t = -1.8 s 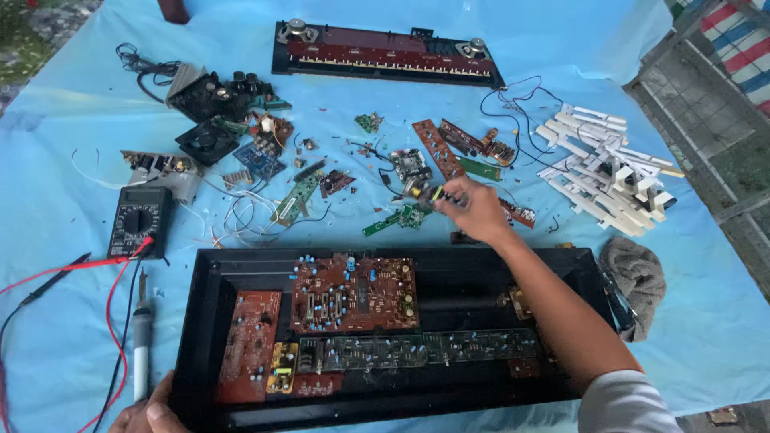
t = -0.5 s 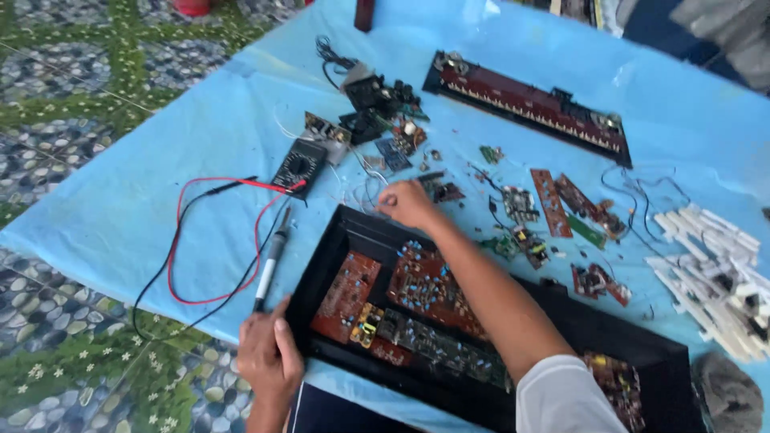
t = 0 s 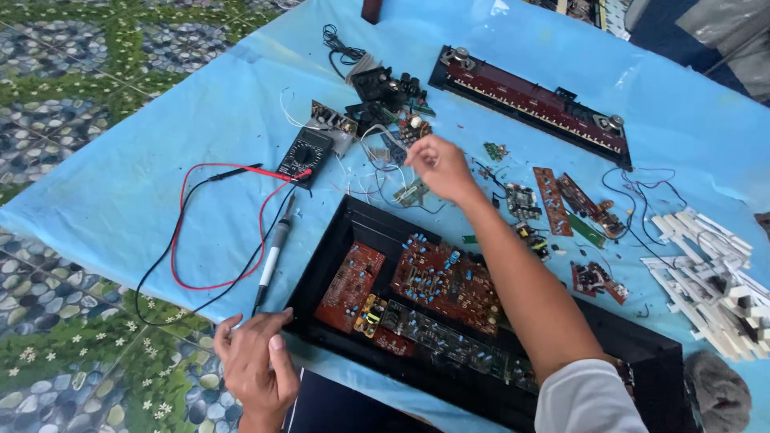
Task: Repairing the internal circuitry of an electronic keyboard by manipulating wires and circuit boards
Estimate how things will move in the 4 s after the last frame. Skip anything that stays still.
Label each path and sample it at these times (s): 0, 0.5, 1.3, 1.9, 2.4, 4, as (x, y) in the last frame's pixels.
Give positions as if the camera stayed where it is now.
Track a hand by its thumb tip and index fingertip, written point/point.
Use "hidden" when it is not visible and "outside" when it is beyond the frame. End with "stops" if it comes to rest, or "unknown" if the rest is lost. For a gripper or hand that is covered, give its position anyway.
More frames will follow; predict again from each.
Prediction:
thin white wire: (387, 135) (438, 170) (481, 263) (532, 372) (527, 392) hidden
left hand: (270, 336)/(290, 319) (284, 346)/(305, 336) (336, 322)/(323, 298) (470, 419)/(475, 398) (472, 426)/(468, 430) unknown
right hand: (416, 159)/(409, 157) (434, 153)/(430, 145) (481, 209)/(475, 216) (482, 419)/(485, 400) outside/(492, 423) outside

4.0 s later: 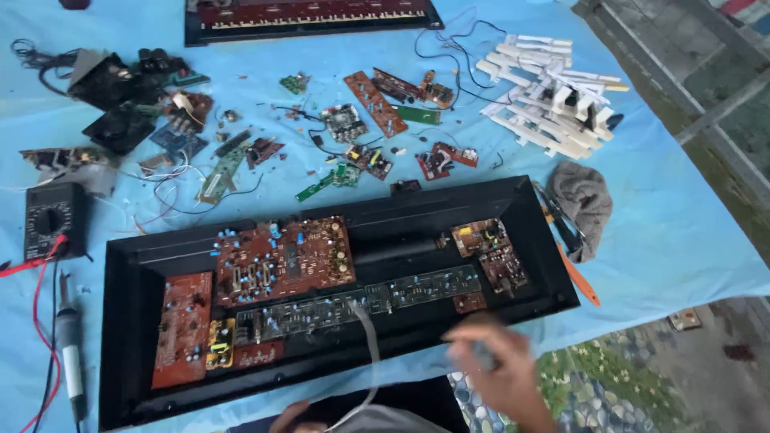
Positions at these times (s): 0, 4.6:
right hand: (457, 345)/(454, 340) (431, 360)/(428, 353)

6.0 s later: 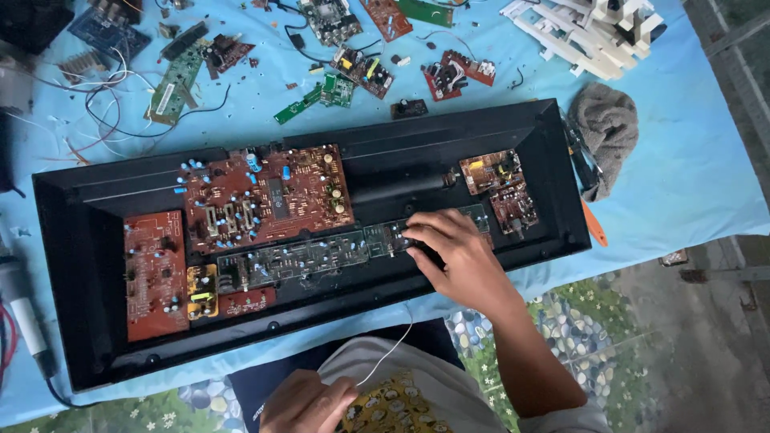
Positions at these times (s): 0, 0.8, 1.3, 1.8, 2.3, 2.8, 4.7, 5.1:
thin white wire: (391, 351) (391, 349) (393, 361) (392, 349) (386, 348) (382, 351) (350, 371) (367, 366)
long dark green circuit board: (427, 231) (430, 228) (430, 228) (430, 226) (426, 227) (415, 231) (447, 219) (447, 219)
left hand: (357, 385)/(347, 384) (360, 381)/(355, 379) (373, 378)/(367, 369) (364, 380)/(357, 365) (361, 379)/(351, 369) (359, 383)/(350, 370) (320, 412)/(318, 400) (337, 400)/(338, 394)
right hand: (411, 250)/(406, 234) (419, 340)/(409, 313) (413, 380)/(403, 334) (432, 279)/(439, 245) (433, 268)/(437, 239) (421, 257)/(409, 226) (451, 243)/(448, 225) (508, 239)/(504, 216)

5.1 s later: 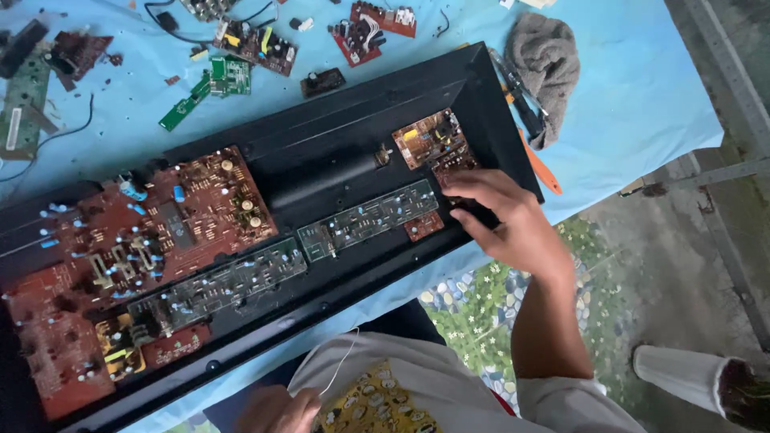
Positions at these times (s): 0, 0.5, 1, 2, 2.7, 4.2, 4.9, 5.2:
right hand: (453, 213)/(444, 189) (430, 204)/(427, 186) (428, 200)/(427, 189) (423, 203)/(421, 188) (427, 190)/(425, 187) (431, 204)/(429, 185) (435, 218)/(435, 180) (423, 216)/(419, 187)

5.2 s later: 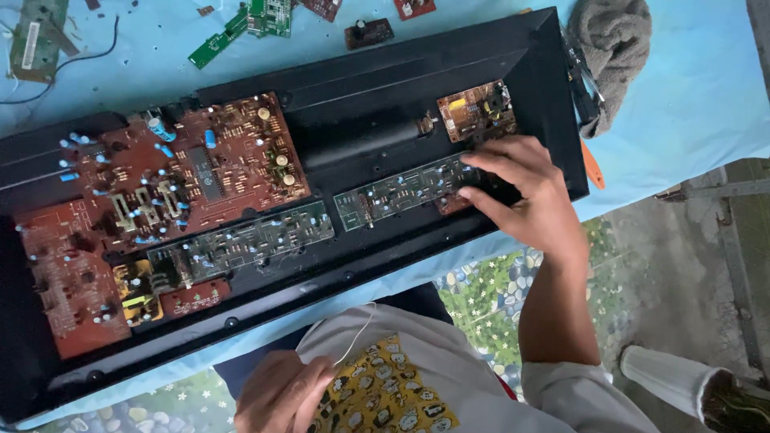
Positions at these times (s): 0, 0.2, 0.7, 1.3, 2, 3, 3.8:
right hand: (462, 193)/(465, 160) (462, 193)/(466, 160) (460, 200)/(455, 195) (480, 188)/(479, 168) (477, 175)/(475, 158) (477, 196)/(471, 188) (337, 246)/(317, 229)

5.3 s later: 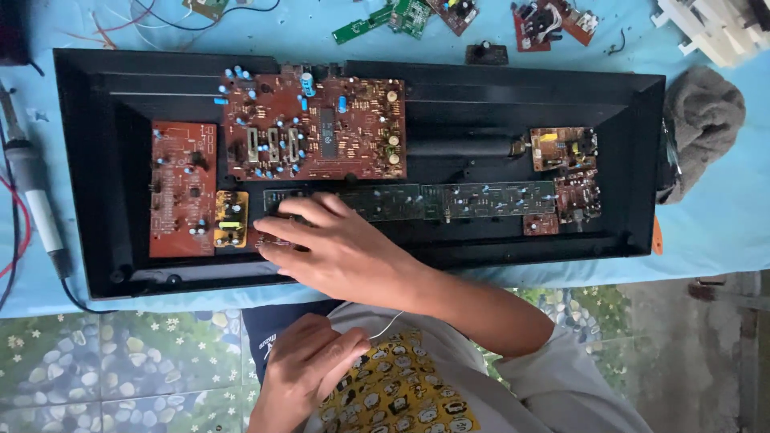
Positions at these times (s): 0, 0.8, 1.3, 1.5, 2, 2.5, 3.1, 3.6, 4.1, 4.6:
long dark green circuit board: (343, 202) (328, 210) (350, 224) stops
small yellow circuit board: (231, 219) (231, 219) (229, 221) (232, 226) (242, 213) (245, 201) (244, 203) (246, 205) (237, 214) (225, 226)
left hand: (364, 346)/(358, 320) (357, 351)/(349, 333) (363, 353)/(353, 334) (361, 352)/(350, 336) (360, 354)/(345, 334) stops
right hand: (280, 263)/(271, 249) (284, 259)/(285, 254) (244, 230)/(218, 220) (245, 225)/(224, 214) (251, 213)/(251, 213) (249, 204)/(262, 213) (263, 197)/(252, 190) (248, 213)/(252, 205) (239, 219)/(239, 219) (232, 219)/(216, 219)

